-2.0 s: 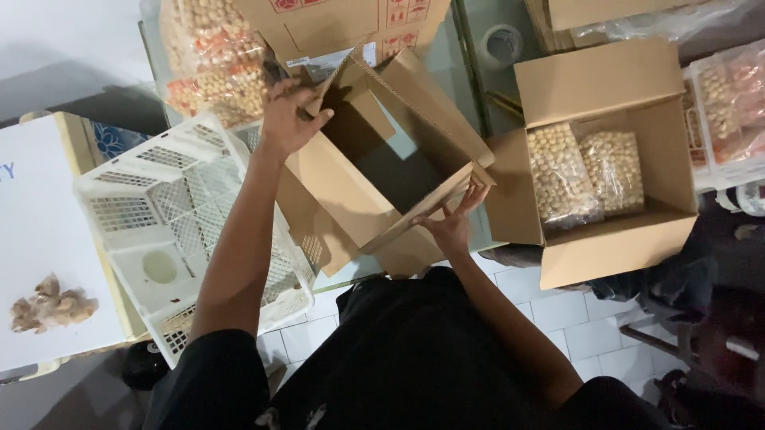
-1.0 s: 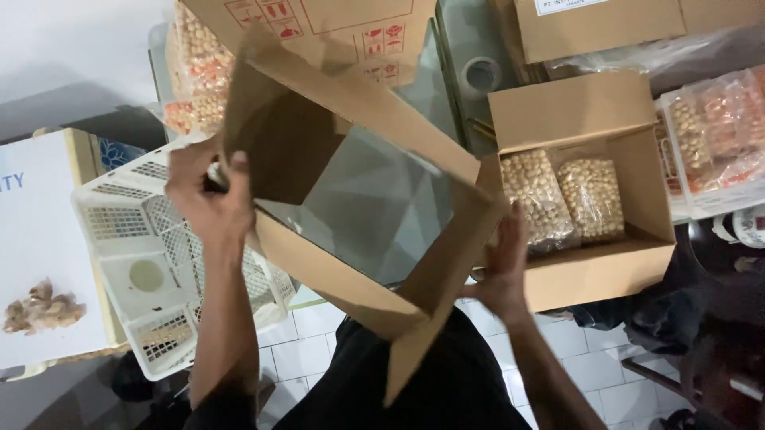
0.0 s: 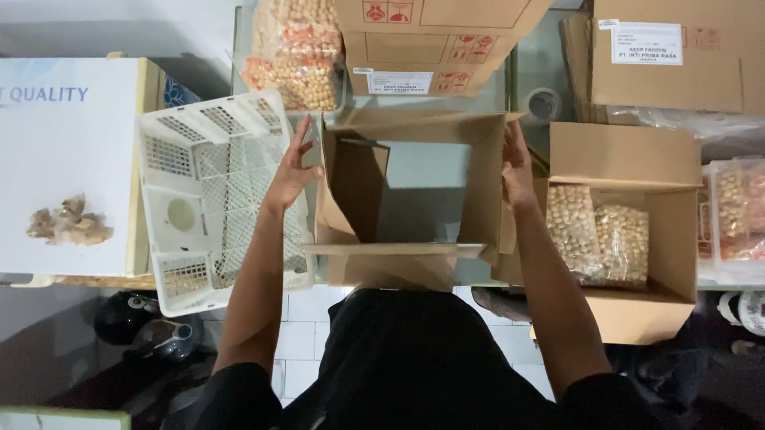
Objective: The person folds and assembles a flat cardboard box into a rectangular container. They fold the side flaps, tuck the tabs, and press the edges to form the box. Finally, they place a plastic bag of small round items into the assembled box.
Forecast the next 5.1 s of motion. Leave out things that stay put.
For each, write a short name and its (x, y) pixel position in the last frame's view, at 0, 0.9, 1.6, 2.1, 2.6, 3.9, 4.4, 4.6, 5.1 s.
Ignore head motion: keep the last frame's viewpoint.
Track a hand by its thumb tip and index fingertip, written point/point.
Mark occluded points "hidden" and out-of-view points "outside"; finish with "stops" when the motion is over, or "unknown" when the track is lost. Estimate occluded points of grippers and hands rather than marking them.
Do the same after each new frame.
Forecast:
left hand: (326, 167)/(309, 117) (334, 106)/(332, 126) (336, 100)/(333, 122) (354, 110)/(350, 123) (381, 155)/(368, 126) (371, 204)/(360, 164) (406, 193)/(408, 180) (435, 187)/(441, 162) (433, 185)/(468, 152)
right hand: (502, 165)/(512, 113) (477, 135)/(491, 104) (499, 132)/(501, 115) (429, 194)/(438, 181) (484, 177)/(497, 145) (405, 222)/(420, 184) (436, 188)/(459, 139) (494, 159)/(510, 126) (505, 161)/(513, 107)

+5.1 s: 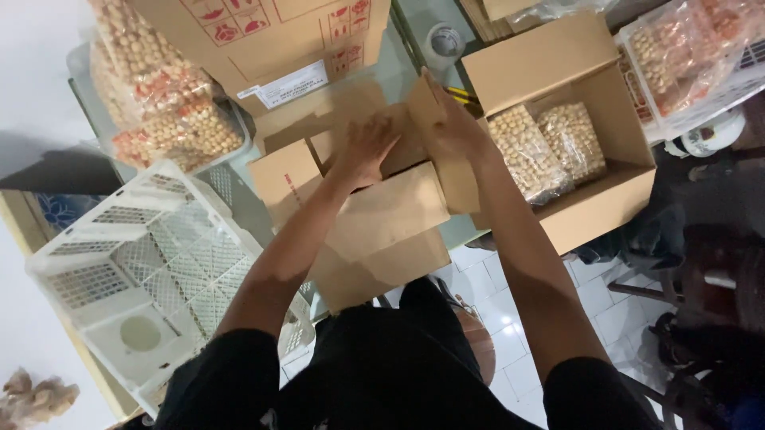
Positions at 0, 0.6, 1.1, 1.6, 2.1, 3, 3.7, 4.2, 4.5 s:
brown cardboard box with label: (359, 185) (365, 179) (361, 179) (356, 185) (353, 189) (340, 189) (352, 208) (383, 176) (374, 162)
left hand: (381, 179)/(398, 132) (382, 118)/(387, 115) (379, 105)/(379, 109) (383, 107)/(385, 112) (388, 123)/(396, 110) (324, 150)/(307, 123) (296, 266)/(244, 237) (283, 296)/(245, 258) (273, 259)/(264, 229)
right hand: (440, 129)/(422, 70) (431, 138)/(414, 90) (439, 131)/(409, 102) (403, 159)/(378, 115) (386, 174)/(379, 142) (395, 174)/(429, 141) (443, 191)/(456, 179) (503, 215)/(507, 195) (512, 191)/(509, 172)

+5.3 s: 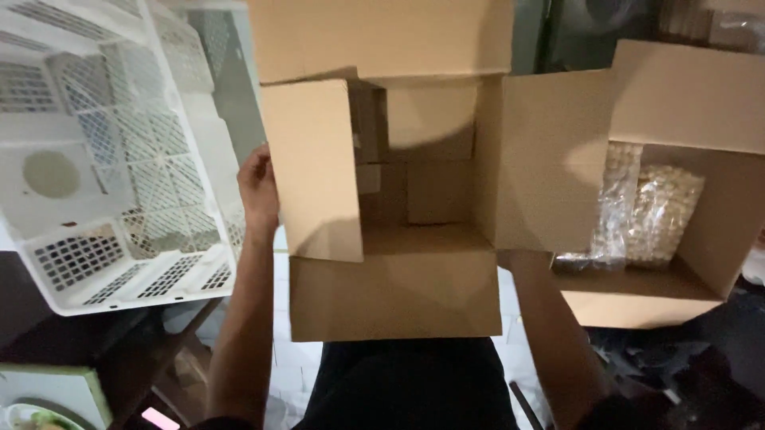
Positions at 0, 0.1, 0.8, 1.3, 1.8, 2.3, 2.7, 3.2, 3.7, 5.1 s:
left hand: (274, 153)/(283, 147) (291, 169)/(258, 143) (220, 239)/(180, 175) (362, 210)/(353, 194) (348, 195)/(334, 153) (353, 171)/(340, 155) (340, 174)/(338, 160) (316, 135)/(304, 138) (368, 159)/(352, 106) (372, 138)/(369, 102)
right hand: (591, 216)/(573, 197) (605, 219)/(583, 198) (353, 153)/(335, 124) (360, 112)/(364, 106) (357, 121)/(377, 109) (366, 132)/(366, 141) (355, 156)/(363, 134) (416, 143)/(428, 108) (409, 163)/(427, 118) (408, 144)/(413, 102)

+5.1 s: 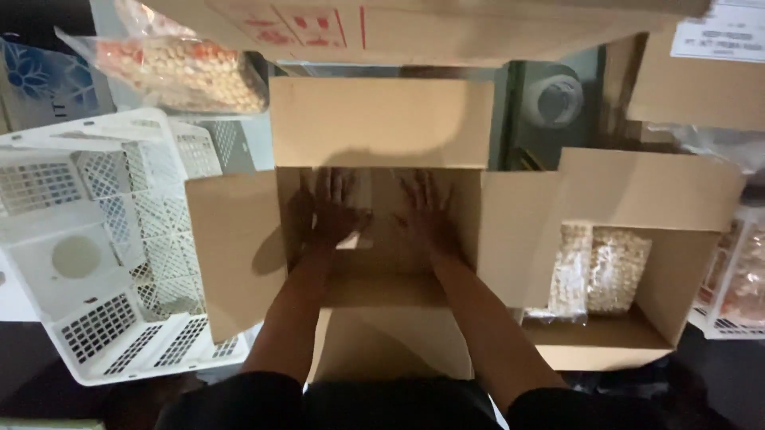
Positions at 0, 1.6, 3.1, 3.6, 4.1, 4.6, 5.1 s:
white plastic basket: (119, 245) (119, 245) (162, 242) (115, 258) stops
clear bag of small round items: (179, 72) (179, 72) (128, 84) (178, 232) (354, 234) (324, 217) (326, 212)
left hand: (363, 208)/(360, 178) (384, 244)/(384, 240) (93, 368)/(41, 385) (53, 387)/outside (191, 309)/(178, 270) (189, 297)/(190, 267) (195, 305)/(169, 275)
right hand: (395, 212)/(398, 178) (385, 229)/(381, 204) (157, 105)/(142, 46) (196, 290)/(243, 250) (357, 250)/(379, 221) (327, 236)/(345, 211) (144, 56)/outside

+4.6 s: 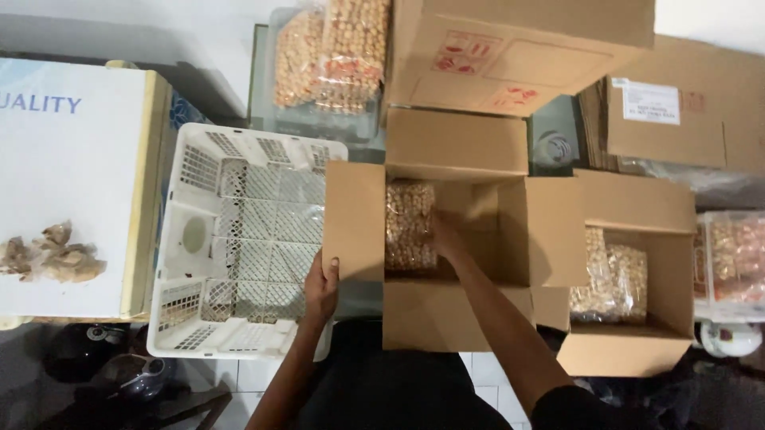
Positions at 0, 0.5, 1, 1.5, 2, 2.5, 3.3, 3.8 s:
clear bag of small round items: (354, 45) (348, 28) (342, 32) (429, 250) (469, 229) (479, 228) (467, 249) (467, 249)
left hand: (335, 258)/(328, 241) (342, 262)/(324, 238) (344, 265)/(338, 245) (416, 261)/(386, 215) (466, 235)/(455, 234) (476, 238)/(459, 211) (309, 315)/(290, 297) (305, 278)/(263, 231)
right hand: (413, 239)/(426, 220) (351, 91)/(348, 45) (361, 55)/(341, 31) (459, 252)/(447, 233) (598, 264)/(597, 239) (561, 290)/(558, 260) (436, 188)/(426, 165) (339, 101)/(334, 57)

